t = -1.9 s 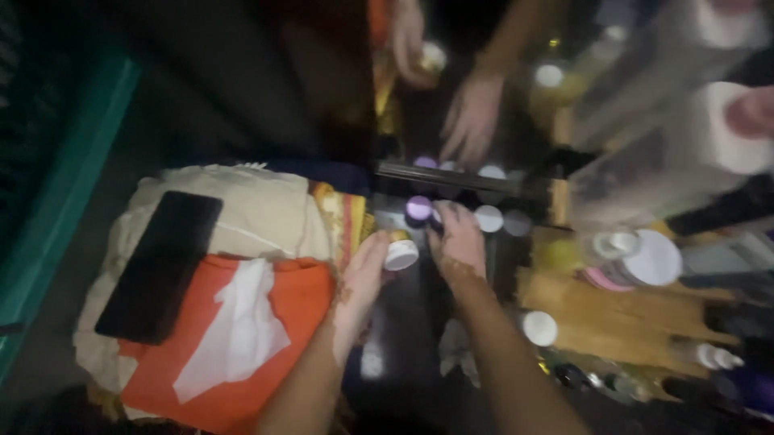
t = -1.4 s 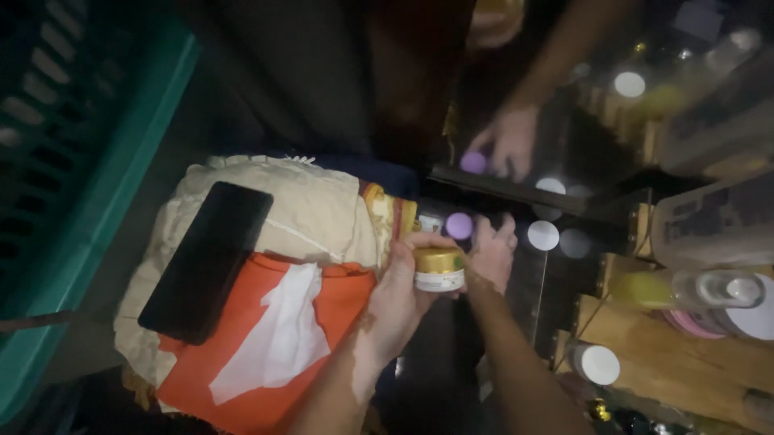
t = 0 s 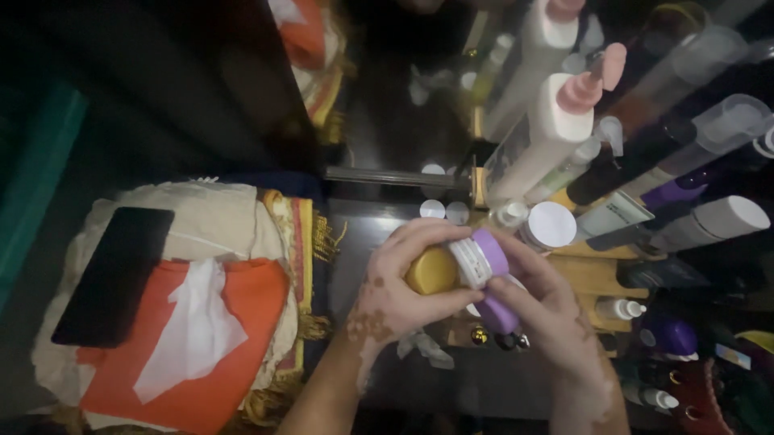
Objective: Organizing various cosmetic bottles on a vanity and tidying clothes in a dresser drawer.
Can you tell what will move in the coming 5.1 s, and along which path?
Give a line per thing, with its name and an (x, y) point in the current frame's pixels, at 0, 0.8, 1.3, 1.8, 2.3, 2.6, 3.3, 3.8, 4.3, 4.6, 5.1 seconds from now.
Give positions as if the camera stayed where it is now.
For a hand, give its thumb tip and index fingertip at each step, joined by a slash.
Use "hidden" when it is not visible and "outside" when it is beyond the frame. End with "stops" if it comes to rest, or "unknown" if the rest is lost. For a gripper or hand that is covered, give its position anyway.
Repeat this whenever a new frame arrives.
small white jar with gold lid: (432, 271) (484, 285) (497, 276) hidden hidden hidden hidden hidden hidden hidden hidden
small jar with lilac lid: (479, 257) (541, 291) (538, 291) (509, 273) (512, 284) stops
small jar with lilac lid: (498, 312) (566, 339) (554, 332) (529, 299) (558, 307) (573, 304) (640, 317) (627, 303) (632, 310) stops
shiny dark purple bottle: (669, 335) (669, 335) (669, 335) (669, 335) (669, 335) (669, 335) (669, 335) (669, 335) (701, 377) (765, 389) (592, 314)
left hand: (476, 297)/(465, 233) (505, 296)/(479, 269) (505, 297)/(492, 256) (502, 298)/(491, 260) (565, 352)/(546, 284) (602, 349)/(588, 282) (644, 345)/(655, 315) (656, 326)/(645, 295) (669, 344)/(666, 310) (658, 337)/(649, 316) (547, 333)/(543, 327)
right hand: (496, 285)/(492, 235) (557, 310)/(559, 278) (537, 309)/(556, 280) (502, 292)/(536, 267) (605, 306)/(565, 273) (607, 324)/(598, 287) (643, 337)/(680, 315) (747, 389)/(768, 377) (711, 384)/(751, 378) outside (606, 335)/(636, 310)

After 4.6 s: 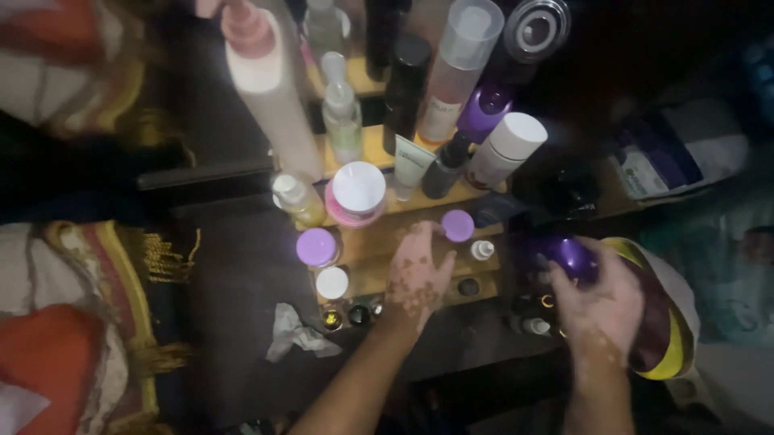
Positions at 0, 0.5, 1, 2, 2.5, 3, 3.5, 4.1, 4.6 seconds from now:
shiny dark purple bottle: (566, 256) (395, 251) (377, 272) (371, 279) stops
small black bottle: hidden hidden hidden hidden (525, 301) (515, 289) (468, 261) (442, 233) (430, 230)
left hand: (452, 250)/(440, 233) (335, 292)/(329, 287) (309, 292)/(273, 263) (411, 314)/(393, 276) (490, 292)/(495, 260) (507, 327)/(499, 279) (460, 291)/(443, 244) (396, 273)/(391, 240) (408, 273)/(405, 240)
right hand: (551, 266)/(581, 241) (371, 273)/(384, 238) (340, 297)/(344, 258) (454, 294)/(464, 262) (519, 314)/(530, 287) (514, 306)/(516, 271) (467, 275)/(475, 244) (433, 242)/(437, 212) (424, 242)/(426, 208)

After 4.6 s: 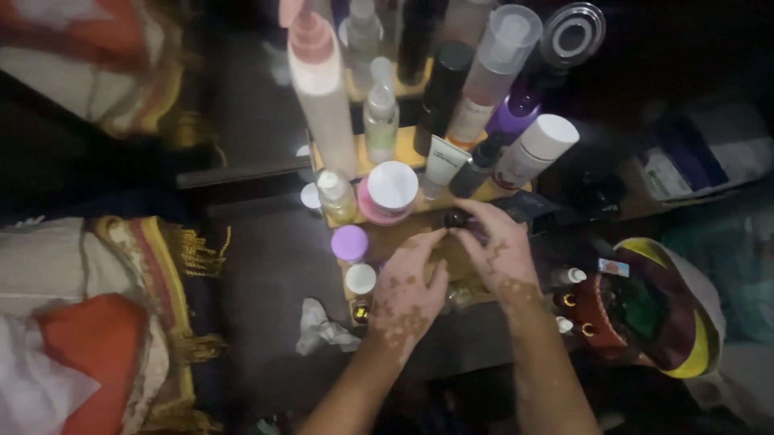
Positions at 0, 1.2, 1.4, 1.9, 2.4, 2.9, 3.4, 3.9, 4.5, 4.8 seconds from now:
small dark bottle with white pump: (570, 277) (574, 275) (578, 264) (343, 260) (220, 293) (216, 308) (229, 276) (245, 242) (279, 200) (206, 252)
small jar with white lid: (311, 196) (311, 196) (311, 196) (311, 196) (311, 196) (311, 196) (311, 196) (311, 196) (304, 178) (298, 236)
crumpled white wet wipe: (322, 329) (322, 329) (322, 329) (307, 322) (292, 315) (287, 266) (291, 295) (292, 285) (306, 281) (306, 281)
left hand: (441, 261)/(439, 229) (529, 282)/(526, 267) (530, 291)/(526, 265) (340, 296)/(317, 256) (173, 312)/(186, 294) (186, 335)/(156, 310) (202, 300)/(190, 281) (253, 244)/(231, 239) (287, 199)/(264, 187) (224, 263)/(215, 247)
right hand: (456, 232)/(459, 199) (579, 280)/(579, 270) (588, 268)/(596, 257) (395, 290)/(401, 267) (273, 307)/(281, 296) (227, 275)/(233, 281) (245, 313)/(244, 290) (250, 286)/(249, 279) (274, 266)/(271, 257) (299, 267)/(298, 245)

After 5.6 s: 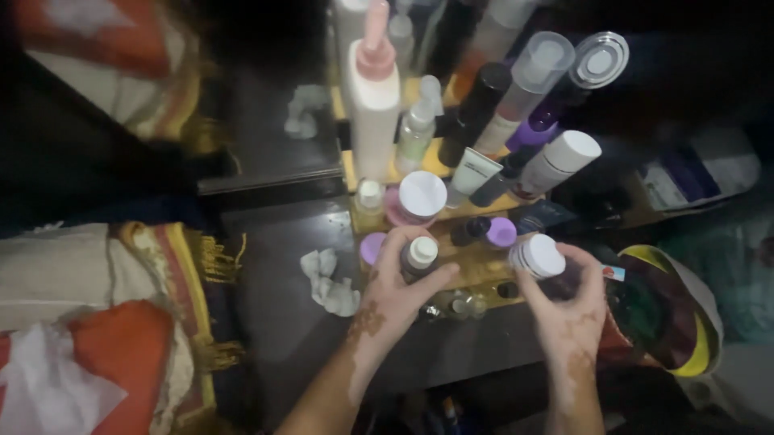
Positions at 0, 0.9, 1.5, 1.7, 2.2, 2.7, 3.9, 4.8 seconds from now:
small dark bottle with white pump: (418, 257) (450, 250) (495, 265) (522, 262) (461, 276) (459, 270) (424, 236) (424, 236)
small jar with white lid: (537, 256) (511, 229) (496, 225) stops
dark dropper bottle with gold collar: (566, 297) (566, 297) (566, 297) (566, 297) (566, 297) (566, 297) (566, 297) (579, 306)
left hand: (455, 271)/(430, 240) (481, 273)/(451, 228) (505, 300)/(471, 235) (440, 266)/(431, 253) (419, 267)/(412, 252) (407, 270)/(401, 253) (494, 285)/(492, 269) (585, 315)/(588, 304)
right hand: (522, 271)/(557, 246) (511, 253)/(538, 224) (506, 270)/(511, 247) (528, 270)/(540, 257) (448, 275)/(461, 265) (449, 269)/(467, 262) (575, 289)/(579, 283) (603, 345)/(614, 342)

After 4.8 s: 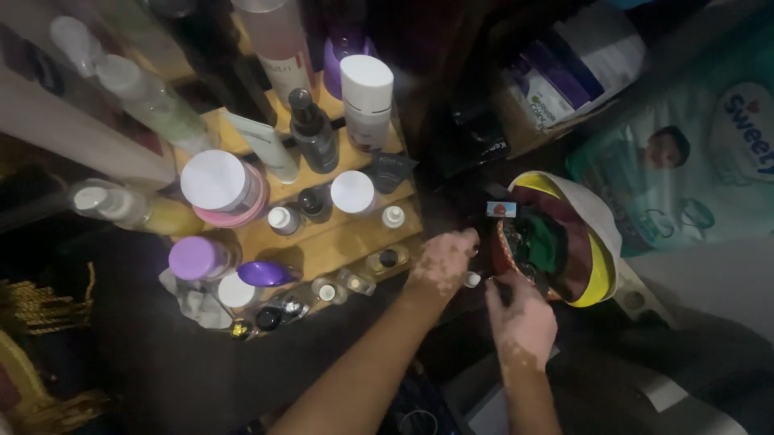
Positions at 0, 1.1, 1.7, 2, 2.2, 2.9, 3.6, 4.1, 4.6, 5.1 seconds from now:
small dark bottle with white pump: (470, 279) (331, 280) (131, 315) outside outside outside outside outside outside outside
crumpled white wet wipe: (200, 302) (200, 302) (200, 302) (188, 321) (181, 331) (90, 320) (126, 325) (95, 300) (53, 334) (75, 304)
left hand: (471, 257)/(473, 244) (307, 329)/(287, 270) (57, 364)/outside outside outside outside outside outside outside outside
right hand: (492, 284)/(504, 277) (325, 300)/(324, 259) (179, 253)/(192, 265) (83, 363)/(107, 329) (93, 390)/(97, 371) outside outside outside outside outside

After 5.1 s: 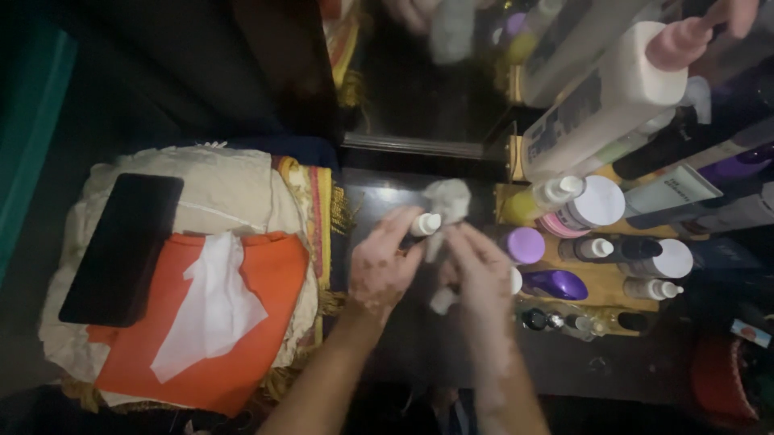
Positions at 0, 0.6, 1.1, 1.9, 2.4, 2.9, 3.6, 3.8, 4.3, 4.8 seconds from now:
small dark bottle with white pump: (418, 230) (511, 252) (636, 262) (685, 283) (719, 298) stops
dark dropper bottle with gold collar: hidden (446, 253) (505, 223) (659, 309) hidden hidden (607, 317) stops
dark dropper bottle with gold collar: hidden hidden hidden (713, 341) (736, 342) (706, 335) (679, 327) stops
crumpled white wet wipe: (446, 217) (449, 230) (452, 239) (452, 239) (452, 239) (452, 239) (452, 239) (463, 236) (532, 271) (682, 341)
left hand: (427, 237)/(417, 210) (482, 278)/(488, 236) (516, 238)/(523, 218) (670, 336)/(687, 310) (649, 340)/(667, 318) (627, 319)/(636, 311) (549, 244)/(554, 234) (468, 236)/(469, 232) (526, 266)/(520, 237) (509, 236)/(506, 217)
right hand: (453, 231)/(444, 228) (495, 264)/(510, 225) (589, 263)/(610, 254) (693, 325)/(722, 285) (694, 329)/(710, 313) (668, 318)/(678, 309) (747, 346)/(732, 337) (748, 348)/(737, 337) (596, 303)/(623, 273) (707, 339)/(712, 332)

